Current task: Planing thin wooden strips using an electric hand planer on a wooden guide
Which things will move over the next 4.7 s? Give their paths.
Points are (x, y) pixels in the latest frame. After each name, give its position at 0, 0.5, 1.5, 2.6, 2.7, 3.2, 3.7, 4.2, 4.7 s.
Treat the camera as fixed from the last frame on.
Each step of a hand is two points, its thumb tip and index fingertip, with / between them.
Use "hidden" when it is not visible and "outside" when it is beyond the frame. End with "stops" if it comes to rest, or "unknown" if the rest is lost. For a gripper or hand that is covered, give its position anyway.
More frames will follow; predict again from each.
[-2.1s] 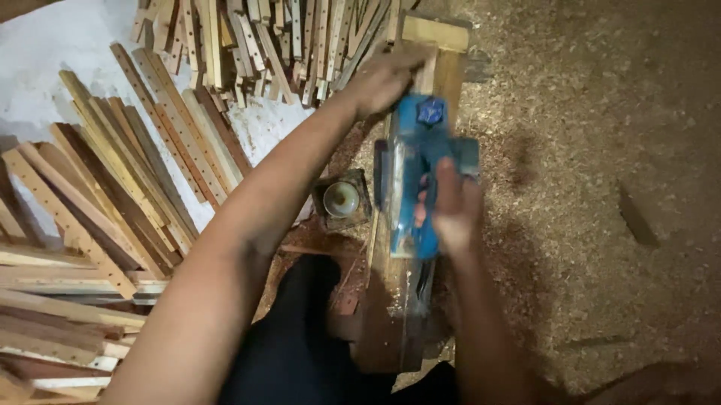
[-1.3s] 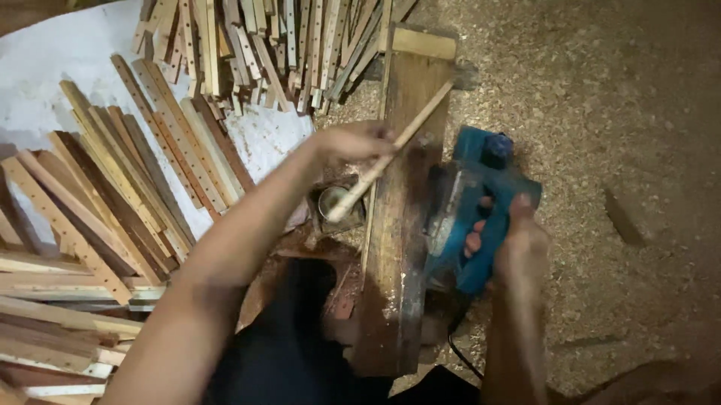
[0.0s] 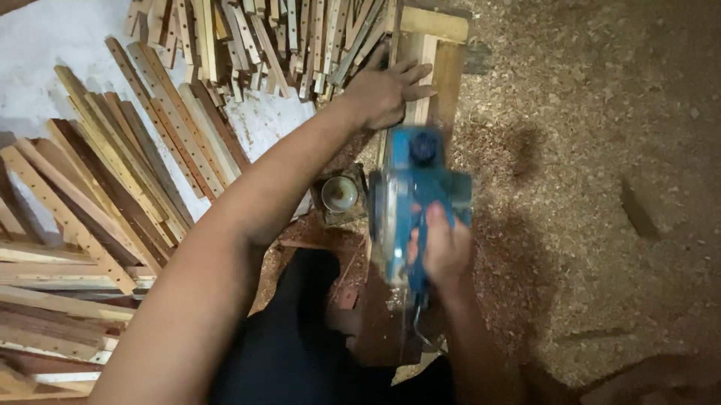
blue electric hand planer: (419, 209) (417, 192) (461, 77) (416, 93) stops
bunch of pale wooden strips: (419, 115) (419, 99) (405, 135) (238, 29) outside hidden hidden hidden hidden
bunch of reddish drilled wooden strips: (223, 130) (223, 130) (223, 130) (223, 130) (223, 130) (223, 130) (103, 167) (40, 177) (84, 165)
pale yellow wooden strip: (208, 137) (208, 137) (208, 137) hidden hidden (155, 178) (166, 173) (118, 171) (84, 143)
tan drilled wooden strip: (173, 113) (173, 113) (173, 113) (173, 113) (173, 113) (173, 113) (173, 113) (173, 113) (163, 103)
left hand: (396, 108)/(431, 89) (427, 76)/(429, 65) (383, 125)/(374, 95) (255, 42)/(231, 40) outside (189, 174)/(188, 171) (213, 179)/(203, 174) (173, 183)/(166, 183) (166, 139)/(158, 141)
right hand: (437, 209)/(414, 215) (442, 194)/(419, 200) (530, 39)/(489, 54) (260, 86)/(264, 57) (239, 14)/outside (234, 186)/(249, 172) (223, 195)/(227, 190) (203, 202)/(206, 195) (220, 199)/(226, 193)

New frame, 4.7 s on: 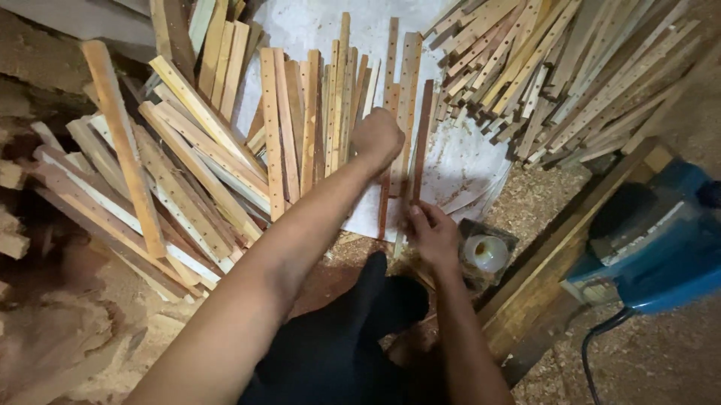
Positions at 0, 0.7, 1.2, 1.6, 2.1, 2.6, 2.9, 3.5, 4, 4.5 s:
bunch of reddish drilled wooden strips: (420, 155) (404, 154) (427, 174) (419, 167) (431, 185) (443, 197) (444, 201) (437, 201) (444, 193) (457, 218)
pale yellow wooden strip: (368, 113) (379, 131) stops
tan drilled wooden strip: (406, 104) (403, 100) (411, 108) (413, 102) (416, 114) (410, 107) (406, 108) (394, 109) (404, 122) (406, 108)
grey-white drilled wooden strip: hidden hidden (428, 194) (428, 194) (428, 194) (428, 194) (428, 194) (428, 194) (428, 194) (400, 179)
left hand: (393, 133)/(383, 130) (397, 177)/(393, 169) (387, 177)/(384, 167) (412, 194)/(414, 172) (418, 154)/(398, 136) (409, 141)/(412, 127) (407, 126)/(401, 111) (397, 131)/(400, 122) (402, 158)/(399, 142) (407, 161)/(405, 147)
right hand: (411, 210)/(412, 206) (387, 214)/(389, 208) (413, 230)/(419, 223) (404, 227)/(408, 217) (405, 245)/(412, 232) (421, 256)/(426, 243) (420, 255)/(424, 246) (414, 262)/(418, 253) (417, 263)/(424, 249) (433, 270)/(440, 259)

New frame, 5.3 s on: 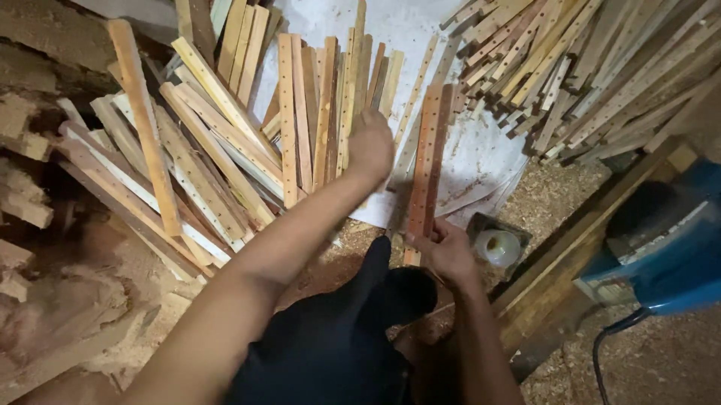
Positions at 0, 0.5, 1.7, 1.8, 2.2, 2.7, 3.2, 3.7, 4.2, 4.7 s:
blue electric hand planer: (665, 236) (665, 236) (665, 236) (669, 247) (640, 355) (539, 346) (567, 301) (571, 303) (681, 209) (643, 329)
bunch of reddish drilled wooden strips: (426, 171) (432, 179) (627, 216) (628, 217) (619, 253) (629, 248) (643, 230) (669, 238) (634, 299) (669, 264)
pale yellow wooden strip: (383, 117) (402, 138) (455, 153) stops
left hand: (376, 128)/(373, 113) (398, 138)/(383, 121) (635, 230)/(613, 193) (634, 230)/(612, 193) (641, 263)/(640, 220) (687, 247)/(713, 198) (702, 220)/(702, 199) outside/(714, 193) (689, 149)/(673, 150) (645, 235)/(640, 219)
right hand: (403, 234)/(411, 228) (409, 243)/(421, 238) outside outside outside/(714, 383) (600, 397)/(564, 394) (650, 339)/(634, 318) (659, 336)/(607, 336) outside outside

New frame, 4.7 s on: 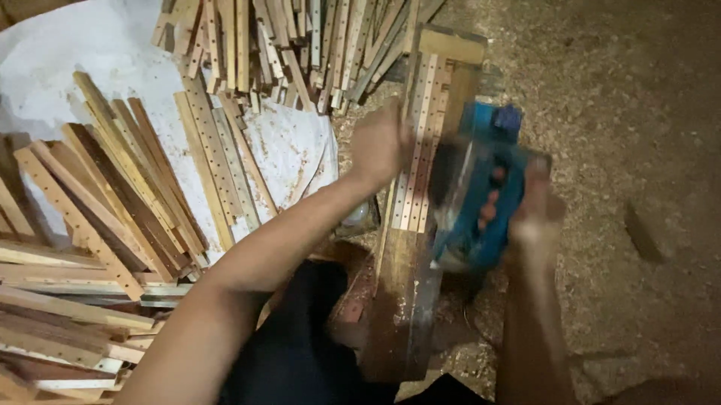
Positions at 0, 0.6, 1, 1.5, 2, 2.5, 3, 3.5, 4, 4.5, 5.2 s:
blue electric hand planer: (482, 189) (489, 202) (468, 202) (454, 263) (436, 218) (434, 184) (441, 71) (492, 109) (460, 89) stops
bunch of reddish drilled wooden strips: (420, 144) (382, 157) (400, 149) (423, 134) (435, 121) (436, 84) (417, 185) (413, 127) (371, 127) (367, 127) (348, 109)
left hand: (411, 125)/(402, 114) (380, 142)/(387, 144) (414, 161)/(405, 137) (421, 156)/(441, 145) (416, 116)/(457, 88) (405, 90)/(429, 45) (356, 92)/(358, 49) (429, 142)/(400, 89) (382, 139)/(376, 121) (369, 143)/(359, 136) (366, 125)/(346, 124)
right hand: (537, 162)/(502, 179) (529, 179)/(494, 200) (498, 172)/(482, 204) (480, 267)/(452, 272) (462, 222)/(444, 246) (460, 171)/(444, 206) (484, 19)/(459, 48) (559, 48)/(511, 82) (503, 50)/(475, 88) (372, 197)/(372, 191) (376, 165)/(376, 161)

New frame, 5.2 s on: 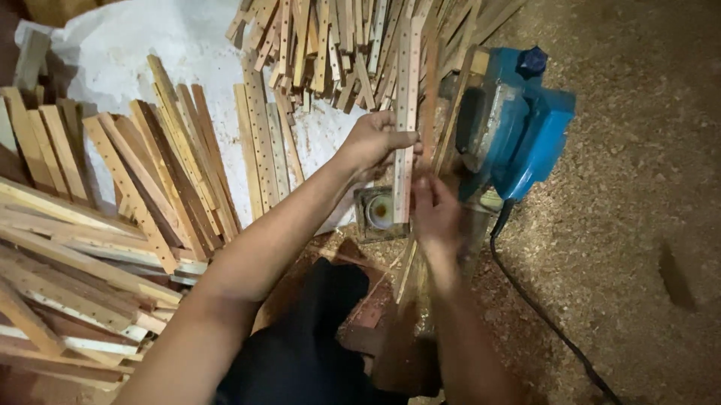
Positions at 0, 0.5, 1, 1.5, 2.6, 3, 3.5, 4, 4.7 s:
blue electric hand planer: (514, 126) (514, 126) (514, 126) (514, 126) (514, 126) (518, 165) (517, 218) (481, 274) (463, 277)
bunch of reddish drilled wooden strips: (410, 124) (425, 128) (447, 129) (471, 130) (434, 144) (432, 147) (426, 171) (480, 156) (484, 153)
left hand: (422, 141)/(402, 138) (411, 138)/(410, 140) (425, 113)/(426, 127) (430, 113)/(443, 103) (452, 162)/(429, 140) (434, 161)/(423, 134) (443, 169)/(452, 163) (457, 139)/(496, 129) (459, 127)/(501, 127)
right hand: (422, 180)/(421, 177) (417, 192)/(418, 189) (412, 195)/(419, 202) (436, 198)/(441, 196) (494, 191)/(500, 186) (586, 137)/(545, 148) (560, 201)/(536, 208) (502, 301)/(481, 300) (484, 296)/(457, 302)

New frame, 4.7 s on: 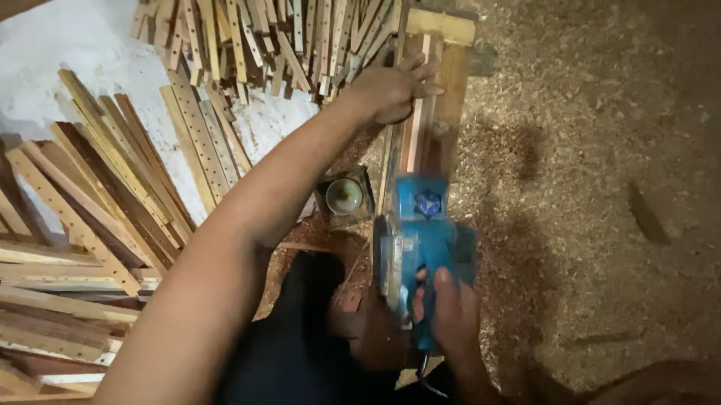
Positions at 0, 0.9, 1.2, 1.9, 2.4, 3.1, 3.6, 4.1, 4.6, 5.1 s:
blue electric hand planer: (424, 254) (441, 75) (426, 247) (429, 147) (447, 52) (480, 186) (475, 227) (426, 249) (420, 242) (431, 149)
bunch of reddish drilled wooden strips: (419, 124) (407, 190) (416, 120) (426, 54) (426, 54) (379, 149) (407, 149) (419, 120) (420, 122) (430, 54)
left hand: (396, 98)/(441, 90) (353, 78)/(375, 24) (388, 106)/(438, 90) (410, 62)/(422, 13) (362, 83)/(367, 63) (379, 136)/(383, 135) (410, 182)/(427, 170) (406, 108)/(440, 91) (432, 96)/(444, 92) (406, 24)/(420, 4)
right hand: (443, 272)/(419, 282) (488, 23)/(457, 73) (447, 264)/(424, 273) (460, 126)/(431, 156) outside/(465, 31) (532, 172)/(494, 183) (527, 212)/(480, 230) (443, 268)/(424, 279) (438, 253)/(412, 254) (460, 126)/(431, 157)

